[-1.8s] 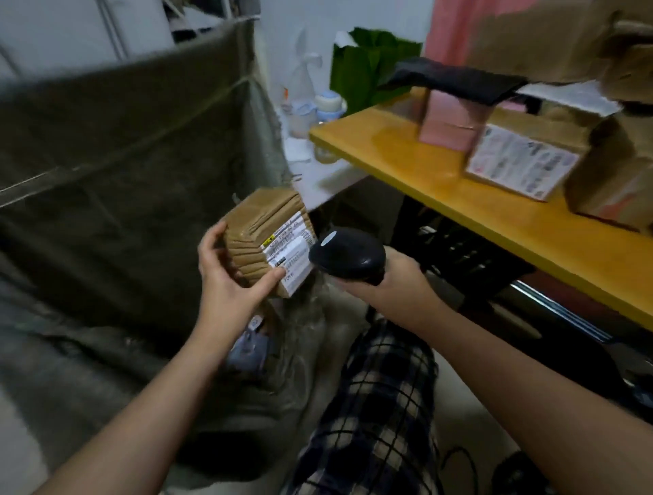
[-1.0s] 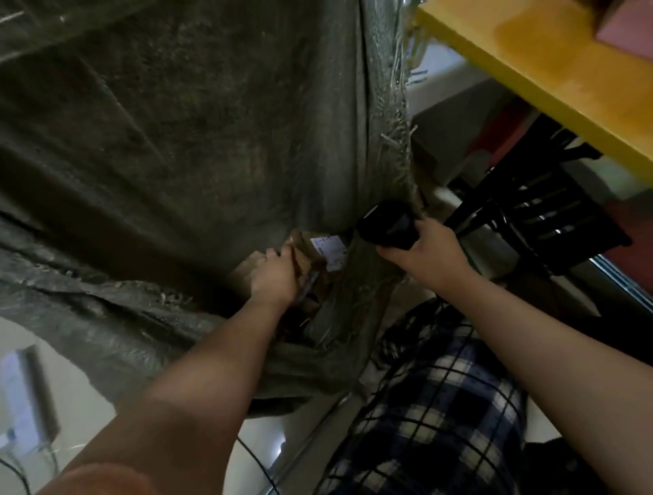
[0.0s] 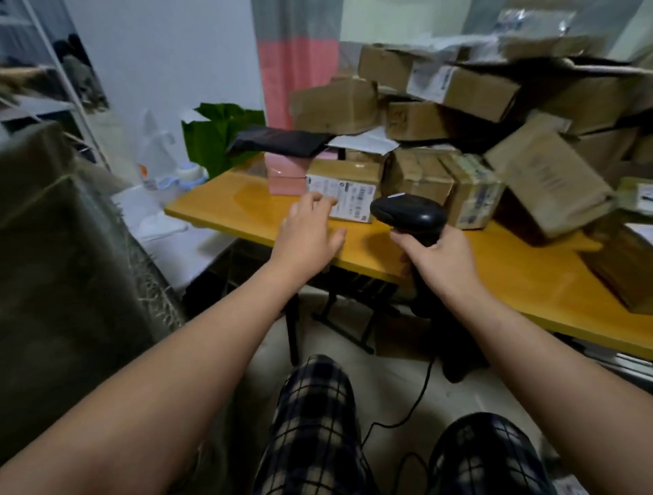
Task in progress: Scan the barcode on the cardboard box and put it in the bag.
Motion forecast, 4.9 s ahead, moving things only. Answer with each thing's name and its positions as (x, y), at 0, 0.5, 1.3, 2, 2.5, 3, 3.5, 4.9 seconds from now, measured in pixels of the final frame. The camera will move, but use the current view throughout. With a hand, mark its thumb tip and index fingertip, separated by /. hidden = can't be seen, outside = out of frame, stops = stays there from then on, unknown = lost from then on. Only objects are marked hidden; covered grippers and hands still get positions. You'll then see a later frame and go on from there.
black barcode scanner: (411, 215) (418, 191) (440, 213) (436, 217) (431, 220) (279, 285) (172, 345) (429, 227)
small cardboard box with red-marked label: (344, 189) (354, 190) (354, 196) (355, 203) (356, 205) (188, 283) (82, 383) (137, 388)
left hand: (343, 226)/(333, 196) (370, 202)/(351, 172) (347, 212)/(325, 188) (353, 219)/(330, 203) (354, 222)/(326, 203) (215, 321)/(164, 298) (104, 403)/(42, 406) (353, 244)/(347, 219)
right hand: (390, 229)/(400, 232) (398, 201)/(402, 206) (414, 230)/(418, 232) (415, 236)/(418, 253) (411, 240)/(413, 259) (270, 317)/(269, 294) (173, 370)/(180, 352) (407, 244)/(418, 239)

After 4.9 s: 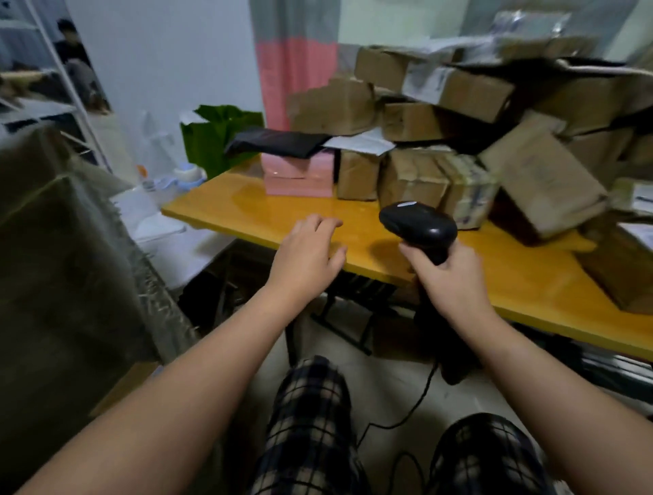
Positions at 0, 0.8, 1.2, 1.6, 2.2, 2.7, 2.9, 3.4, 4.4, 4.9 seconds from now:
black barcode scanner: (420, 227) (508, 181) (485, 193) (472, 197) (479, 177) (498, 206) (490, 242) (490, 249) (210, 288) (154, 361)
cardboard box with 15H label: (413, 179) (407, 184) (392, 205) (396, 209) (408, 223) (405, 220) (407, 214) (403, 211) (128, 304) (112, 447)
left hand: (345, 244)/(340, 219) (436, 185)/(417, 171) (390, 196)/(386, 178) (388, 208)/(375, 182) (412, 227)/(415, 164) (396, 203)/(393, 172) (402, 184)/(392, 160) (393, 178)/(385, 160) (109, 323)/(77, 296) (111, 443)/(93, 409)
right hand: (399, 243)/(410, 238) (486, 189)/(490, 191) (466, 200)/(466, 204) (443, 208)/(463, 191) (446, 198)/(459, 169) (457, 223)/(482, 197) (461, 255)/(471, 238) (460, 265)/(466, 276) (198, 320)/(197, 293) (145, 385)/(161, 353)

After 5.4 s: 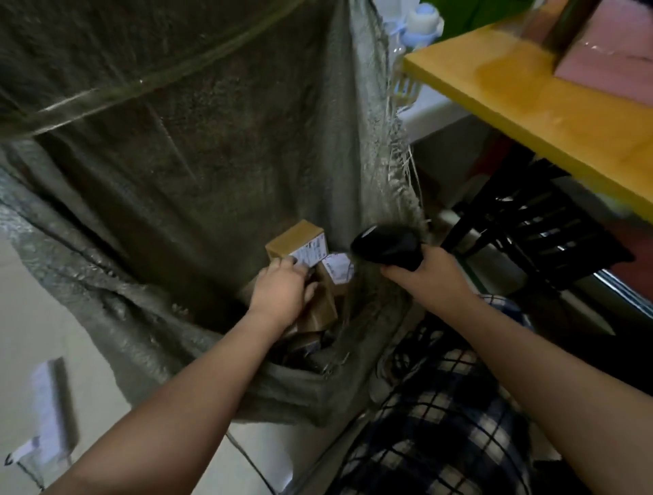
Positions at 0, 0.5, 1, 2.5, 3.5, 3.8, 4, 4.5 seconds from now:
black barcode scanner: (389, 246) outside hidden outside outside outside outside outside
left hand: (317, 280)/(305, 268) (618, 201)/(598, 172) outside outside outside outside outside outside
right hand: (380, 264)/(387, 257) outside outside outside outside outside outside outside

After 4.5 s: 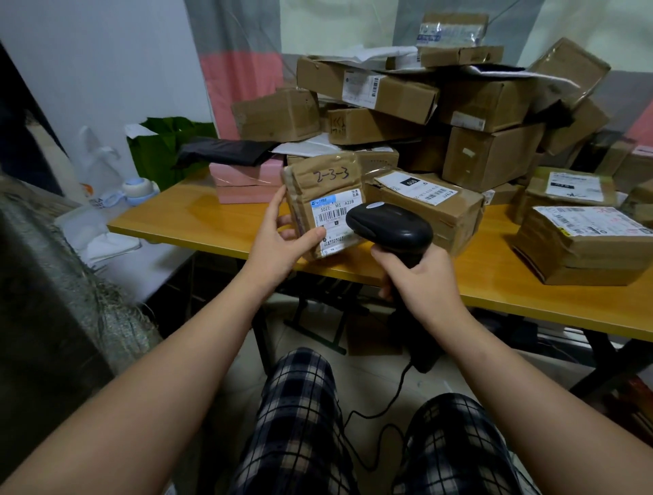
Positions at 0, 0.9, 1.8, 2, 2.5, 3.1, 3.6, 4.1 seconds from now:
black barcode scanner: (391, 230) (139, 385) (319, 257) (421, 236) (488, 208) (487, 206) (499, 183) (442, 201)
taped cardboard box marked 2-3-3: (326, 203) (59, 456) hidden hidden hidden hidden hidden hidden
long cardboard box with 010 label: (428, 206) (428, 206) (428, 206) (428, 206) (425, 208) (406, 207) (402, 209) (355, 197)
left hand: (323, 233)/(287, 185) (89, 468)/(33, 446) (260, 295)/(253, 269) (351, 259)/(346, 231) (425, 185)/(421, 186) (378, 207)/(347, 169) (384, 226)/(367, 178) (356, 220)/(323, 195)
right hand: (374, 250)/(376, 242) (131, 413)/(141, 392) (307, 280)/(313, 271) (402, 261)/(409, 252) (468, 210)/(476, 207) (465, 211)/(467, 210) (467, 191)/(483, 180) (418, 215)/(422, 221)

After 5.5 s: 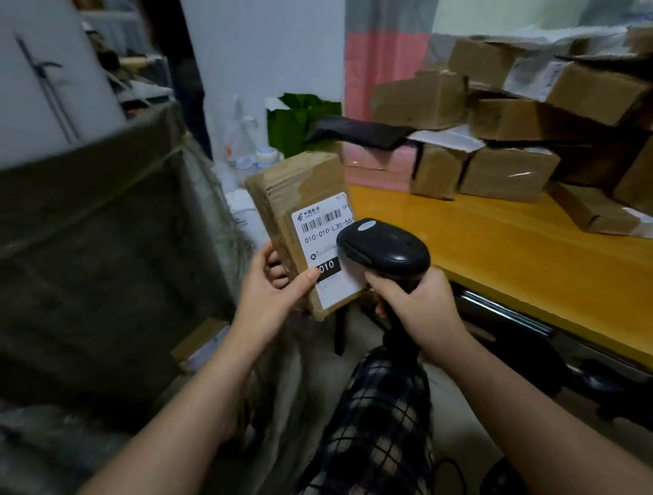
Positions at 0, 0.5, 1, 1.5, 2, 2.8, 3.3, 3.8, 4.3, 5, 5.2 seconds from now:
black barcode scanner: (385, 250) (252, 329) (290, 326) (304, 316) (489, 255) outside outside (631, 228) outside stops
long cardboard box with 010 label: (309, 233) (182, 358) (228, 391) (218, 416) stops
cardboard box with yellow-cornered label: outside outside outside outside outside outside (604, 235) (517, 220) (516, 214) stops
left hand: (325, 277)/(283, 243) (203, 364)/(165, 363) (245, 426)/(207, 398) (237, 358)/(225, 345) (404, 263)/(396, 241) outside outside/(596, 179) (544, 211)/(517, 168) (527, 222)/(494, 176) (527, 218)/(488, 173) (528, 223)/(489, 172)
right hand: (365, 273)/(375, 282) (246, 350)/(258, 310) (286, 342)/(300, 329) (297, 332)/(307, 323) (467, 270)/(485, 281) outside outside (591, 233)/(599, 227) (612, 260)/(628, 262) (622, 253)/(623, 269) (612, 253)/(626, 265)

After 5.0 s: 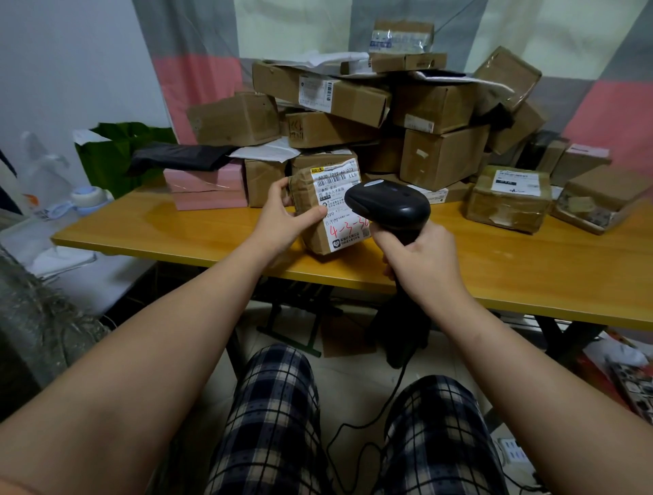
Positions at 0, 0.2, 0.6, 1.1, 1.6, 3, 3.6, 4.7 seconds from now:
black barcode scanner: (389, 207) (385, 208) (264, 231) (90, 378) (109, 395) (256, 127) (258, 121) (361, 156)
cardboard box with yellow-cornered label: (331, 206) (329, 207) (196, 233) outside (23, 469) hidden hidden hidden
black plastic mailer bag: (182, 157) (182, 157) (182, 157) (182, 157) hidden (184, 155) (153, 135) (309, 211)
left hand: (324, 210)/(291, 178) (325, 214)/(291, 177) (208, 256)/(150, 211) outside (53, 468)/outside (211, 172)/(205, 146) (113, 90)/(124, 77) (278, 188)/(291, 177)
right hand: (373, 224)/(380, 236) (366, 226)/(376, 232) (244, 257)/(251, 244) (88, 405)/(105, 384) (91, 425)/(118, 377) (245, 139)/(251, 143) (244, 134)/(250, 137) (339, 175)/(359, 174)

